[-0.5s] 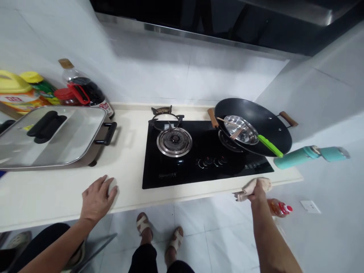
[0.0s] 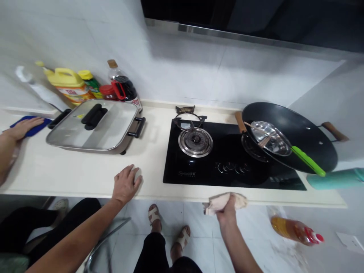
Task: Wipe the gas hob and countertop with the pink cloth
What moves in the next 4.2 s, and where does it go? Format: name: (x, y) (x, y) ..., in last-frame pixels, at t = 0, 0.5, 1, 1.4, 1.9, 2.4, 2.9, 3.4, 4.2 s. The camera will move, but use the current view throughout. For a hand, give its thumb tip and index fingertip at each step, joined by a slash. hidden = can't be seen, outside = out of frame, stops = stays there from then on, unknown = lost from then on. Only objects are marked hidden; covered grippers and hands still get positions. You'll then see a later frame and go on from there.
pink cloth: (225, 202) (160, 204) (151, 195) (161, 189) (165, 186) (149, 178) (196, 175) (132, 170) (204, 199)
left hand: (139, 176)/(138, 170) (140, 178)/(139, 171) (139, 181)/(140, 171) (139, 178)/(140, 172) (174, 197)/(165, 175) (142, 175)/(145, 168) (208, 190)/(207, 174) (145, 171)/(139, 162) (209, 216)/(213, 202)
right hand: (230, 192)/(224, 191) (165, 190)/(156, 192) (149, 192)/(146, 188) (198, 178)/(198, 171) (226, 189)/(226, 183) stops

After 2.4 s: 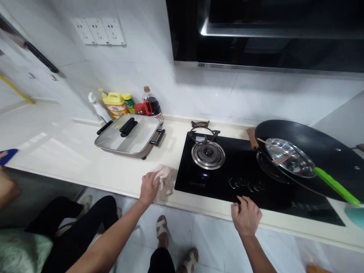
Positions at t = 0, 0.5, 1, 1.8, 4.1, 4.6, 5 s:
pink cloth: (163, 182) (207, 185) (150, 173) (214, 212) (173, 133) (171, 153) (160, 169)
left hand: (158, 178)/(162, 172) (218, 202)/(218, 186) (161, 175)/(156, 166) (219, 232)/(223, 216) (180, 133)/(177, 129) (176, 156)/(178, 148) (163, 172)/(166, 161)

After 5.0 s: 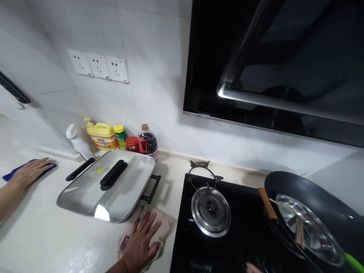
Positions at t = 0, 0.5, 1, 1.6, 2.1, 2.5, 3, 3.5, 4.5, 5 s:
pink cloth: (151, 234) (152, 225) (152, 222) (150, 224) (150, 223) (156, 224) (171, 239) (177, 207) (201, 182) (184, 185)
black burner grate: (202, 176) (202, 176) (215, 182) (243, 189) (248, 193) stops
left hand: (155, 242)/(161, 224) (155, 238)/(160, 221) (156, 228)/(159, 213) (156, 228)/(159, 213) (157, 228)/(159, 213) (163, 224)/(163, 214) (156, 238)/(159, 223) (136, 245)/(141, 233) stops

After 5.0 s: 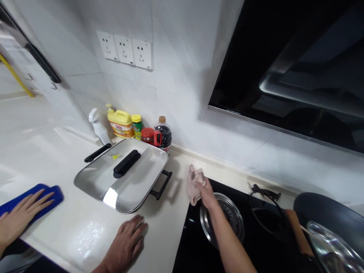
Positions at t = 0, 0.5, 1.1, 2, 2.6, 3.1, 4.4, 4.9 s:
pink cloth: (195, 185) (208, 190) (212, 186) (221, 178) (179, 169) (169, 214) hidden (191, 190)
right hand: (195, 183)/(194, 178) (209, 186)/(213, 179) (209, 189)/(210, 183) (213, 173)/(222, 174) (171, 178)/(170, 167) (174, 220)/(166, 209) unknown

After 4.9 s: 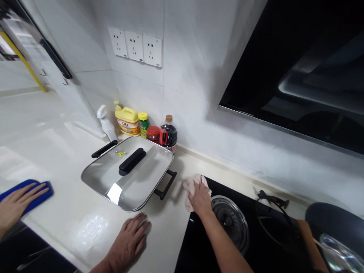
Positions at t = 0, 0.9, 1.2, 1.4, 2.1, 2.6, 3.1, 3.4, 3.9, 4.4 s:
pink cloth: (195, 190) (185, 228) (215, 194) (215, 190) (196, 268) (198, 199) (233, 194) (239, 205) (242, 202) (244, 205)
right hand: (190, 193)/(194, 184) (187, 231)/(185, 216) (217, 197)/(216, 182) (211, 188)/(213, 181) outside/(188, 266) (197, 201)/(193, 187) (232, 194)/(230, 184) (240, 206)/(238, 196) (240, 206)/(238, 198) (241, 212)/(241, 204)

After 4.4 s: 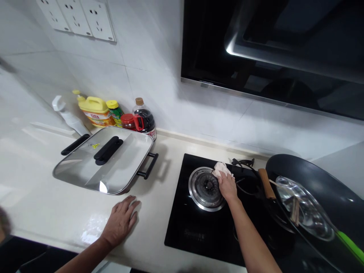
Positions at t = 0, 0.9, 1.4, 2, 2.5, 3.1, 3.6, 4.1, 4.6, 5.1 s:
pink cloth: (222, 172) (224, 207) (197, 215) (217, 221) (237, 202) (232, 203) (189, 227) (217, 231) (197, 225) (175, 241)
right hand: (220, 177)/(220, 171) (220, 202)/(223, 202) (188, 224)/(192, 211) (217, 220)/(218, 203) (238, 198)/(239, 188) (229, 207)/(231, 195) (191, 241)/(188, 222) (231, 230)/(236, 215) (183, 229)/(192, 212) (166, 258)/(166, 242)

